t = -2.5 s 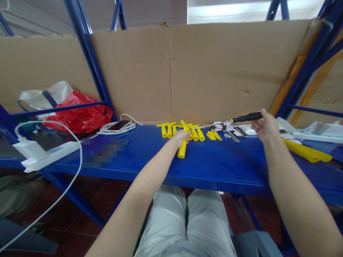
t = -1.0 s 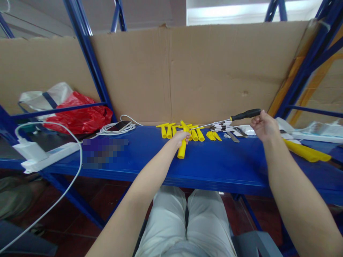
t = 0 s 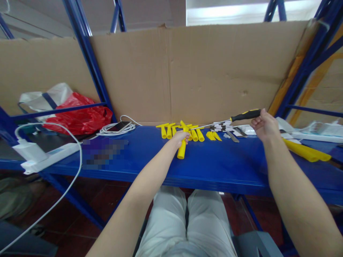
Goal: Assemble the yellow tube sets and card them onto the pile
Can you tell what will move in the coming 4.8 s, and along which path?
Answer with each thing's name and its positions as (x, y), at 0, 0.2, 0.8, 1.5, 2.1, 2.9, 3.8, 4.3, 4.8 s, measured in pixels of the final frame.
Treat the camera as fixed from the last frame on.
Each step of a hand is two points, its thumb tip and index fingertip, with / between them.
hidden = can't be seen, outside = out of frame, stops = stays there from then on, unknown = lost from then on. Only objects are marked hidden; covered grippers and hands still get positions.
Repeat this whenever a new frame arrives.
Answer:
black and yellow screwdriver: (232, 119) (232, 118) (233, 120) (232, 119) (234, 121) (234, 121) (237, 125) (236, 126) (225, 130)
right hand: (259, 105)/(261, 116) (257, 106)/(260, 113) (259, 104)/(261, 117) (257, 106)/(260, 115) (259, 106)/(263, 119) (259, 108)/(261, 118) (260, 112)/(263, 115) (257, 111)/(263, 117) unknown

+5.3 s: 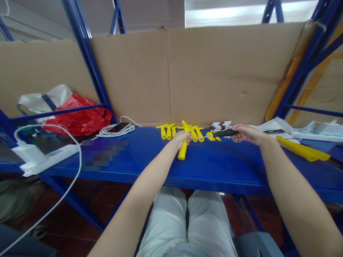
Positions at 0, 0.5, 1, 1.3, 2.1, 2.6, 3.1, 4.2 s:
yellow T-shaped tube handle: (184, 143) (184, 143) (186, 144) (187, 144) (188, 145) (188, 145) (188, 144) (194, 142)
black and yellow screwdriver: (215, 134) (207, 144) stops
left hand: (191, 135)/(190, 133) (192, 135)/(192, 133) (194, 138)/(190, 127) (194, 139)/(194, 129) (195, 139)/(197, 131) (195, 139)/(198, 132) (195, 139)/(198, 132) (200, 139)/(203, 131)
right hand: (229, 129)/(233, 129) (223, 148)/(222, 141) (217, 144)/(219, 142) (221, 138)/(223, 140) (230, 139)/(224, 137) (227, 139)/(222, 137) (227, 140)/(225, 141) (209, 132)/(210, 133)

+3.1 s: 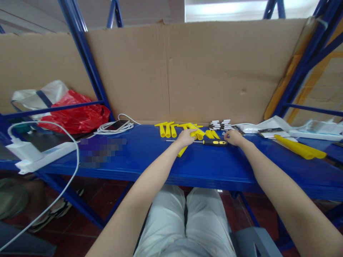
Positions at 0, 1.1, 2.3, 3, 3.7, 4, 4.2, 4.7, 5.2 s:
yellow T-shaped tube handle: (187, 142) (192, 140) (194, 139) (194, 138) (193, 139) (192, 139) (190, 141) (192, 140) (193, 142)
left hand: (194, 137)/(197, 130) (199, 137)/(202, 129) (201, 138)/(205, 130) (201, 137)/(205, 128) (196, 139)/(204, 129) (196, 137)/(204, 128) (196, 135)/(199, 123) (199, 133)/(196, 123) (201, 136)/(199, 125)
right hand: (225, 138)/(223, 139) (208, 130)/(209, 131) (209, 132)/(208, 134) (210, 130)/(208, 126) (207, 130)/(209, 127) (208, 129)/(210, 125) (221, 128)/(220, 126) (229, 136)/(228, 136) (229, 136)/(227, 138)

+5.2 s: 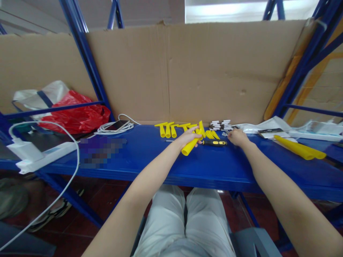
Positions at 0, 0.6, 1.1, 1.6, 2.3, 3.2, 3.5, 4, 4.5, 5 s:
yellow T-shaped tube handle: (193, 142) (194, 143) (195, 144) (195, 144) (195, 142) (190, 137) stops
black and yellow screwdriver: (204, 142) (204, 142) (204, 142) (204, 142) (204, 142) (204, 142) (208, 134) (244, 123) (245, 120) (244, 119)
left hand: (201, 136)/(199, 126) (202, 138)/(201, 128) (204, 140)/(206, 128) (205, 140)/(205, 128) (205, 137)/(206, 126) (197, 129)/(194, 121) (195, 129)/(194, 121) (194, 130)/(193, 123) stops
right hand: (228, 136)/(227, 138) (226, 133)/(224, 134) (210, 129)/(211, 131) (208, 129)/(210, 128) (208, 126)/(207, 121) (215, 147)/(215, 141) (221, 134)/(221, 132) (266, 109)/(266, 114) (270, 112)/(267, 115) (269, 112)/(266, 115)

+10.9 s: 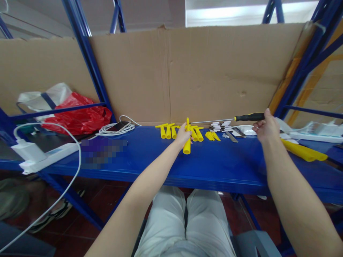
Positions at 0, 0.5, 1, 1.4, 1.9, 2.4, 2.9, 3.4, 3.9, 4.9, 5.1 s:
right hand: (264, 106)/(265, 117) (267, 106)/(259, 113) (262, 108)/(262, 117) (261, 112)/(264, 120) (264, 110)/(264, 119) (263, 107)/(262, 118) stops

